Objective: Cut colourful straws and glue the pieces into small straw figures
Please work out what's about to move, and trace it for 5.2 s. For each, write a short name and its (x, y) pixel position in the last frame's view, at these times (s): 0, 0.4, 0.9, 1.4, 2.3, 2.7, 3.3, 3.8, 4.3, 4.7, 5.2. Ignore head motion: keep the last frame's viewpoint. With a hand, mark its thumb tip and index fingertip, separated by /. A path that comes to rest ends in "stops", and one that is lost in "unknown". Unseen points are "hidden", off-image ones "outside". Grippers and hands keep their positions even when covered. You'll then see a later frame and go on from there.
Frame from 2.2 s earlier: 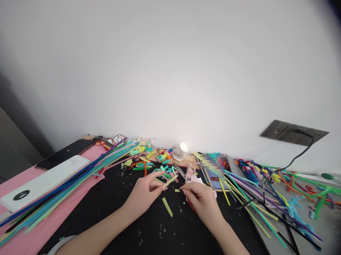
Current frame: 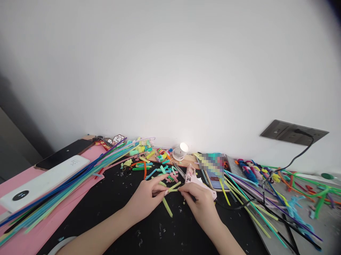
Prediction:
light green fuzzy straw piece: (174, 186) (174, 186) (175, 187) (174, 189) (175, 190) (175, 190) (176, 192) (176, 194) stops
left hand: (167, 191)/(171, 176) (167, 190)/(171, 175) (168, 195)/(172, 177) (168, 193)/(172, 177) (166, 193)/(175, 177) (166, 192)/(175, 176) (168, 194)/(175, 180) (171, 194)/(174, 197) (169, 193)/(168, 201) stops

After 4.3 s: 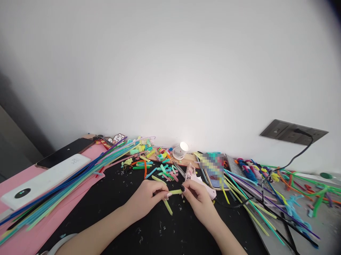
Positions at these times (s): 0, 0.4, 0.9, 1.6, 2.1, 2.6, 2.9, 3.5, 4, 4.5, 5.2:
right hand: (182, 187)/(182, 196) (181, 189)/(182, 196) (181, 190)/(183, 196) (181, 192)/(180, 194) (180, 194)/(177, 195) (179, 195)/(176, 195) (179, 193)/(175, 194) (179, 195)/(175, 194) (179, 194)/(174, 195) (180, 194)/(175, 192) (180, 189)/(180, 196)

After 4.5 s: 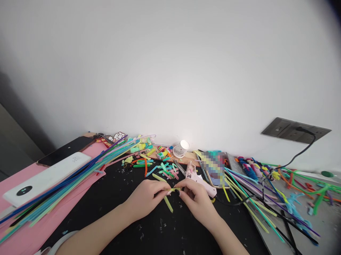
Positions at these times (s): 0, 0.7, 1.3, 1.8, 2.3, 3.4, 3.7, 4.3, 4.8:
left hand: (168, 190)/(172, 195) (168, 191)/(172, 197) (169, 192)/(172, 197) (169, 193)/(172, 199) (168, 191)/(171, 197) (165, 185)/(169, 191) (164, 184)/(169, 191) (165, 183)/(169, 189) (156, 168)/(159, 171)

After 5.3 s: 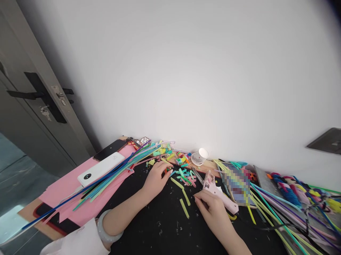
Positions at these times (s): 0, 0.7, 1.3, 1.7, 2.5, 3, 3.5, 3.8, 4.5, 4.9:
blue fuzzy straw piece: (170, 175) (170, 175) (170, 175) (175, 168) (190, 199) (191, 198) (181, 190) (176, 186) (164, 177) (164, 177)
left hand: (170, 171)/(173, 169) (171, 172)/(173, 168) (170, 175)/(173, 171) (169, 170)/(173, 167) (188, 198)/(188, 198) (186, 195)/(187, 196) (173, 174)/(175, 167) (179, 184)/(185, 178) (187, 198)/(187, 195) (187, 198)/(187, 196)
right hand: (197, 197)/(194, 203) (202, 193)/(201, 200) (202, 193)/(200, 198) (202, 193)/(201, 200) (196, 197)/(195, 206) (198, 195)/(196, 202) (201, 192)/(199, 198) (201, 192)/(199, 200) (197, 199)/(193, 198) (197, 198)/(192, 197)

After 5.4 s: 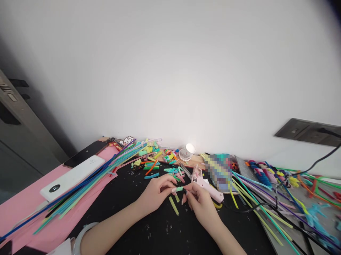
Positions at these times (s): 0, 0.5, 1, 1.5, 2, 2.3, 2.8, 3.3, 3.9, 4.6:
mint green fuzzy straw piece: (179, 189) (179, 190) (169, 171) hidden hidden hidden hidden hidden hidden hidden
blue fuzzy straw piece: hidden hidden hidden hidden hidden hidden hidden (181, 189) (180, 197) hidden
left hand: (175, 188)/(176, 186) (175, 189)/(177, 187) (166, 174)/(172, 171) (167, 176)/(173, 174) (167, 176)/(173, 173) (167, 176)/(170, 179) (165, 175)/(172, 174) (176, 188)/(177, 185) (177, 194)/(178, 186) (177, 190)/(179, 191)
right hand: (187, 190)/(183, 193) (187, 190)/(183, 192) (190, 187)/(187, 188) (190, 187)/(187, 192) (190, 188)/(187, 194) (190, 187)/(187, 192) (189, 188)/(186, 192) (187, 192)/(181, 189) (185, 194)/(182, 202) (186, 192)/(181, 194)

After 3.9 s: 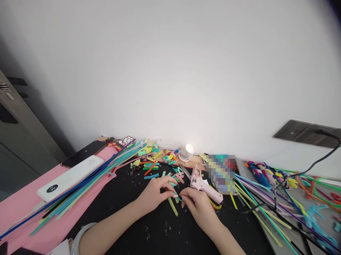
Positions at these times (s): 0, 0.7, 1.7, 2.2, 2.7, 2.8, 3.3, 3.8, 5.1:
blue fuzzy straw piece: (179, 198) hidden (167, 191) stops
mint green fuzzy straw piece: hidden (178, 189) (170, 180) hidden hidden hidden hidden hidden hidden
mint green fuzzy straw piece: hidden hidden hidden hidden hidden hidden (166, 172) (179, 192) hidden
left hand: (176, 194)/(177, 186) (176, 190)/(178, 192) (168, 180)/(170, 183) (162, 177)/(162, 177) (165, 178)/(167, 174) (168, 182)/(168, 181) (162, 173)/(166, 175) (175, 188)/(178, 193) (163, 174)/(168, 169)
right hand: (184, 194)/(181, 203) (185, 193)/(180, 195) (186, 192)/(181, 193) (187, 191)/(183, 194) (187, 191)/(183, 195) (187, 191)/(183, 195) (188, 190)/(185, 195) (185, 193)/(181, 196) (188, 188)/(185, 196)

